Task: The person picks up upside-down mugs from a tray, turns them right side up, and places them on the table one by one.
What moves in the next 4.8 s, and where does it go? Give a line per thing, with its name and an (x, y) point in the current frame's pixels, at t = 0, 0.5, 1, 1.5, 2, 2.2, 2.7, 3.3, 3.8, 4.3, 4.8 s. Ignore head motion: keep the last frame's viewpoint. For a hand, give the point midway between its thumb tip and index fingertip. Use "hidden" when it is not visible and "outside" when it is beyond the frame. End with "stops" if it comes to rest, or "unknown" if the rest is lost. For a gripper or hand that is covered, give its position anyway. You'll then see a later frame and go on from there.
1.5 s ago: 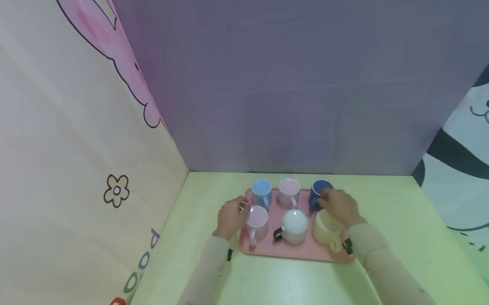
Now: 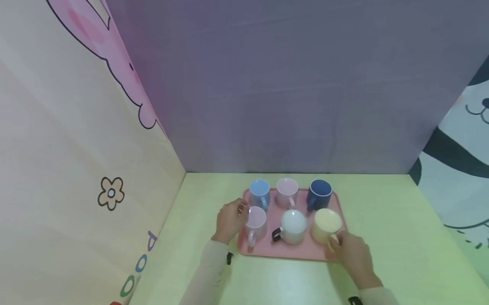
yellow mug: (326, 226) (327, 225) (330, 221) (328, 209) (326, 199) (325, 199) (320, 199) (313, 197) stops
left hand: (248, 205) (248, 205) (250, 203) (254, 204) (262, 203) (265, 202) (277, 205) (289, 208) (296, 208) (297, 208) (299, 210)
right hand: (335, 243) (339, 241) (342, 235) (341, 225) (335, 216) (331, 216) (325, 215) (317, 212) (315, 215) stops

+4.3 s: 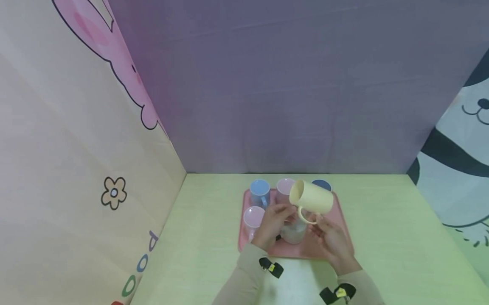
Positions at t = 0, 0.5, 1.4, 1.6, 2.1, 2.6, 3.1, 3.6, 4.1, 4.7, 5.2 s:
yellow mug: (312, 197) (313, 198) (312, 198) (312, 198) (310, 199) (307, 198) (297, 194) (275, 188) (248, 185) (231, 188) (226, 193)
left hand: (298, 208) (300, 209) (304, 209) (305, 210) (305, 211) (304, 210) (295, 208) (274, 202) (248, 197) (233, 200) (227, 203)
right hand: (316, 215) (316, 216) (316, 216) (315, 216) (311, 217) (308, 218) (316, 221) (323, 222) (330, 228) (330, 232) (331, 234)

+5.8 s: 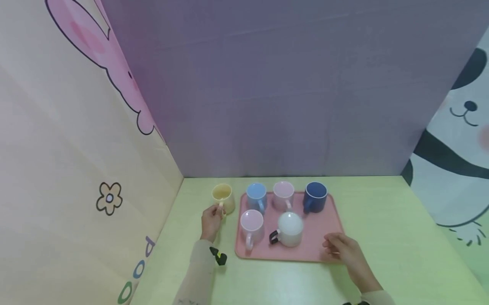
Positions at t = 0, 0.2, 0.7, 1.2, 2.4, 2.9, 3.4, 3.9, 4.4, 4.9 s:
large pink mug: (252, 226) (252, 226) (252, 226) (252, 226) (252, 226) (252, 226) (254, 226) (255, 217) (258, 209) (267, 199)
left hand: (224, 208) (224, 209) (223, 208) (235, 216) (250, 240) (253, 241) (252, 239) (252, 233) (254, 224) (262, 217)

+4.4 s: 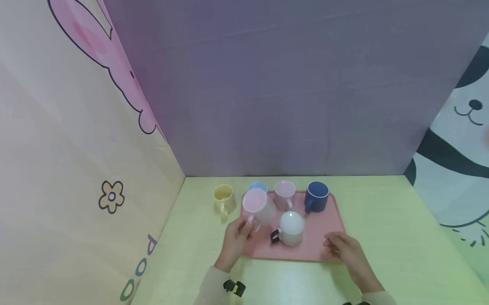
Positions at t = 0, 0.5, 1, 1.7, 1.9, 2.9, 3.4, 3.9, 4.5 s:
large pink mug: (259, 208) (268, 198) (271, 196) (278, 198) (280, 199) (288, 203) stops
left hand: (256, 223) (263, 216) (265, 214) (269, 215) (271, 215) (279, 219) (281, 220) (285, 223) (288, 224)
right hand: (328, 236) (324, 232) (321, 230) (313, 229) (309, 229) (296, 225) (296, 224) (300, 223) (299, 221)

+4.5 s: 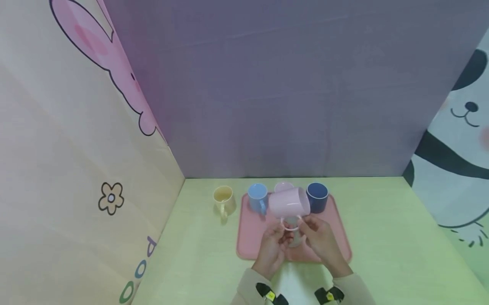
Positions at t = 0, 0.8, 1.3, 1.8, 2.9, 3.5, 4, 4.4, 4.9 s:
large pink mug: (290, 203) (290, 205) (294, 203) (313, 202) (349, 197) stops
left hand: (288, 225) (296, 226) (292, 223) (270, 214) (255, 227) (260, 234) (263, 236) (267, 238) (272, 240)
right hand: (299, 222) (298, 221) (303, 219) (320, 217) (353, 209) (356, 205) stops

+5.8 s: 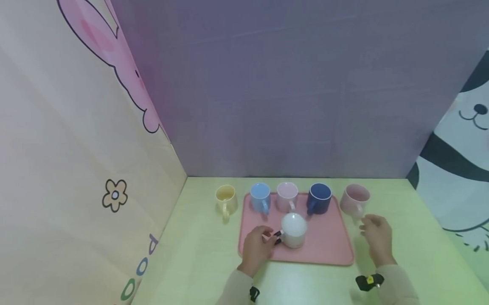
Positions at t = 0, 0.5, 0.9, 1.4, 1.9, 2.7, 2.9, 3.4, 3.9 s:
white mug with black handle: (293, 230) (293, 230) (293, 230) (293, 230) (293, 228) (294, 221) (295, 218) (295, 215) (295, 213)
left hand: (276, 235) (281, 237) (283, 237) (282, 239) (283, 238) (285, 234) (284, 233) (284, 230) (284, 227)
right hand: (367, 216) (361, 219) (361, 220) (361, 222) (360, 223) (358, 224) (358, 225) (352, 228) (339, 230)

